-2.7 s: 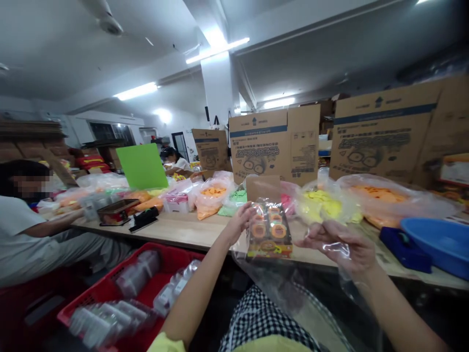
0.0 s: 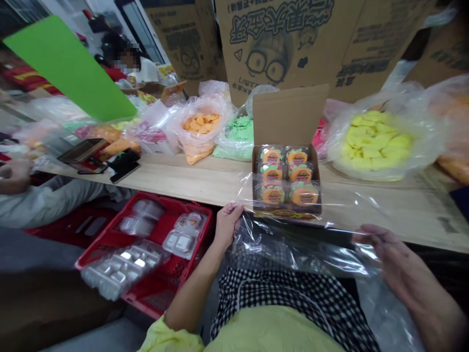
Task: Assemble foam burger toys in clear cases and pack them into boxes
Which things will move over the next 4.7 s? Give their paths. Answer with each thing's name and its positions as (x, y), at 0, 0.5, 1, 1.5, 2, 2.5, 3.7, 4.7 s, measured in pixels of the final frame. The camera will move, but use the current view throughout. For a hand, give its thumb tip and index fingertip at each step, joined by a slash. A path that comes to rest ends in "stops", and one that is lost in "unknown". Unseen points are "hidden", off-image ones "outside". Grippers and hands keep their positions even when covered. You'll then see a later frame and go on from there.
display box of burger toys: (287, 174) (287, 174) (287, 174) (287, 174) (287, 174) (287, 174) (291, 197) (294, 207)
clear plastic wrapping bag: (304, 233) (302, 248) (282, 250) (280, 251) (278, 258) (292, 234) (290, 224) (290, 233)
left hand: (242, 207)/(242, 211) (237, 218)/(239, 221) (248, 214)/(252, 210) (253, 215)/(257, 228) (250, 229)/(255, 222) (245, 209)/(250, 204) (258, 179)/(257, 181) (261, 188)/(259, 189)
right hand: (374, 244)/(362, 231) (367, 241)/(364, 246) (341, 221)/(330, 216) (327, 227)/(325, 245) (343, 253)/(332, 253) (371, 235)/(356, 239) (378, 201)/(377, 199) (374, 198)/(369, 197)

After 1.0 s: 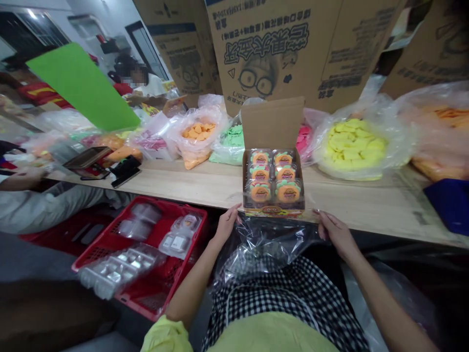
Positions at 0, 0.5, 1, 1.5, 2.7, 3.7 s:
display box of burger toys: (273, 174) (273, 174) (273, 174) (273, 174) (279, 190) (281, 199)
clear plastic wrapping bag: (270, 244) (268, 244) (266, 252) (277, 227) (274, 216) (272, 222)
left hand: (239, 211)/(243, 209) (243, 212)/(248, 224) (240, 225)/(245, 219) (235, 206)/(241, 202) (246, 178)/(245, 179) (248, 185)/(246, 186)
right hand: (322, 215)/(314, 213) (310, 221)/(309, 238) (325, 245)/(317, 246) (345, 225)/(334, 230) (348, 194)/(348, 193) (341, 189)/(338, 189)

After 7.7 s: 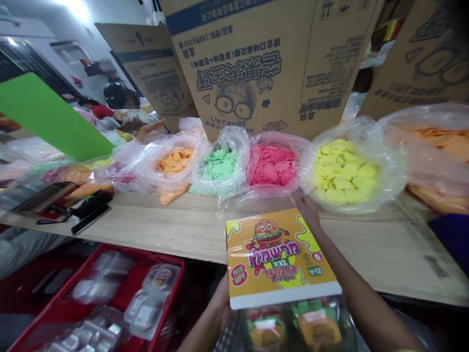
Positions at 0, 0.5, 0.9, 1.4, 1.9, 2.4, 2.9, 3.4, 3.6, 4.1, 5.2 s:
display box of burger toys: (282, 276) (281, 269) (280, 264) (279, 253) (286, 256) (284, 215) (278, 239) (273, 238) (277, 238) stops
clear plastic wrapping bag: (277, 264) (275, 254) (274, 247) (276, 239) (283, 222) (291, 171) (291, 270) (276, 283) (282, 291) (283, 351) outside

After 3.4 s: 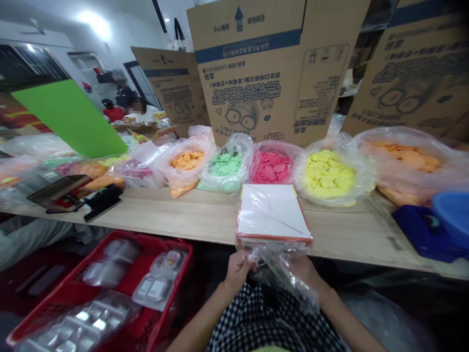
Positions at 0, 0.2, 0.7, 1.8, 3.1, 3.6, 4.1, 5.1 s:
clear plastic wrapping bag: (274, 246) (279, 250) (280, 282) (279, 289) (277, 279) (277, 276) (278, 276) (289, 285)
left hand: (252, 258)/(256, 272) (245, 267)/(253, 263) outside/(225, 341) (233, 324)/(226, 337) (249, 333)/(229, 336) (249, 330)/(231, 336) (249, 335)/(230, 332) (238, 337)/(226, 306)
right hand: (283, 265)/(276, 265) (299, 254)/(296, 254) (383, 340)/(352, 311) outside unknown

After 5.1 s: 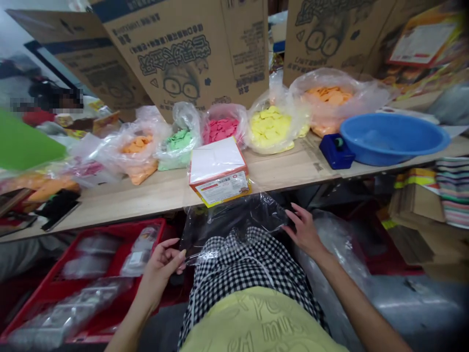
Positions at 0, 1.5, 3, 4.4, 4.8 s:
clear plastic wrapping bag: (229, 213) (223, 207) (206, 175) (213, 176) (208, 170)
left hand: (186, 253)/(179, 241) (170, 255)/(172, 254) (162, 184)/(164, 184) (174, 185)/(168, 178) (201, 183)/(201, 170)
right hand: (287, 224)/(287, 210) (288, 208)/(288, 206) (259, 143)/(260, 149) (260, 161)/(263, 154) (211, 173)/(208, 165)

